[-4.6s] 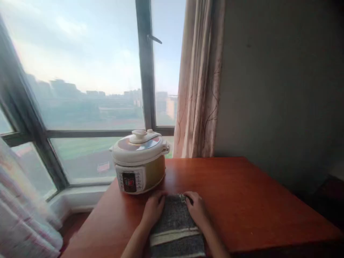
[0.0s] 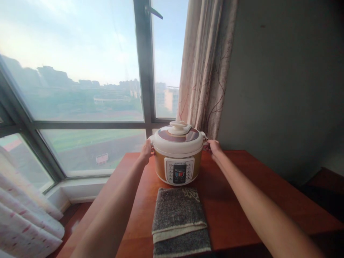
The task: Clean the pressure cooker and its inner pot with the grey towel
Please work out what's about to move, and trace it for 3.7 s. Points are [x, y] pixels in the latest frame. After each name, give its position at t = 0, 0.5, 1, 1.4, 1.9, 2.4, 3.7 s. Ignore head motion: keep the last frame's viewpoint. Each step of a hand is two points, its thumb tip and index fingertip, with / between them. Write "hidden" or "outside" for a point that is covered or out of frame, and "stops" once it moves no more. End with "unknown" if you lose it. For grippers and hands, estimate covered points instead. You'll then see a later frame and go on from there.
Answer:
grey towel with cream stripes: [180, 220] [180, 220] [180, 220] [180, 220] [180, 220] [180, 230] [216, 214]
left hand: [151, 138]/[155, 143] [151, 139]/[155, 143] [150, 143]/[155, 146] [147, 145]/[153, 148] [155, 174]/[155, 169] [155, 176]/[155, 169] [153, 174]/[154, 171]
right hand: [205, 138]/[205, 139] [207, 143]/[207, 146] [209, 147]/[210, 151] [212, 152]/[211, 153] outside/[167, 219] [171, 245]/[168, 221] [222, 203]/[207, 204]

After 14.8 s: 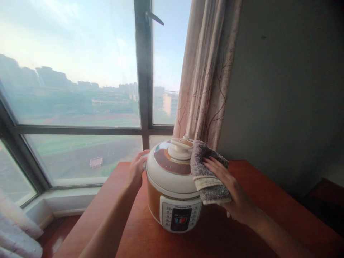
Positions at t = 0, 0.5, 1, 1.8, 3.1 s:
grey towel with cream stripes: [209, 173] [204, 146] [205, 143] [204, 200] [204, 164]
right hand: [209, 190]/[203, 165] [195, 142]/[193, 142] [199, 142]/[200, 148] [208, 224]/[194, 190] [201, 177]/[188, 156]

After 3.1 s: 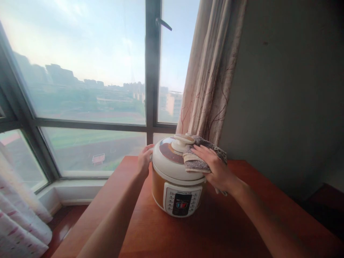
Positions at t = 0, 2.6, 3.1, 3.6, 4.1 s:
grey towel with cream stripes: [204, 157] [146, 134] [163, 153] [164, 135] hidden
left hand: [155, 151]/[156, 147] [152, 139]/[151, 135] [171, 163]/[172, 147] [174, 138]/[174, 137] unknown
right hand: [201, 168]/[190, 150] [197, 144]/[193, 138] [200, 141]/[198, 138] [200, 144]/[199, 137] [198, 148]/[195, 138]

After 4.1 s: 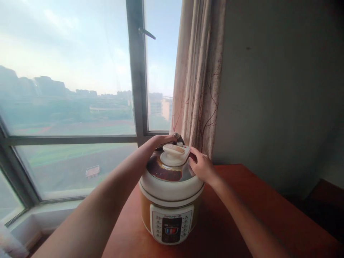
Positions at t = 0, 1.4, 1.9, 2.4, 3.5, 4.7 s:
grey towel with cream stripes: hidden hidden hidden hidden [174, 149] [160, 144]
right hand: [190, 158]/[186, 147] [190, 159]/[184, 150] [191, 158]/[185, 151] [192, 157]/[184, 152] [191, 157]/[192, 141] [190, 157]/[187, 150]

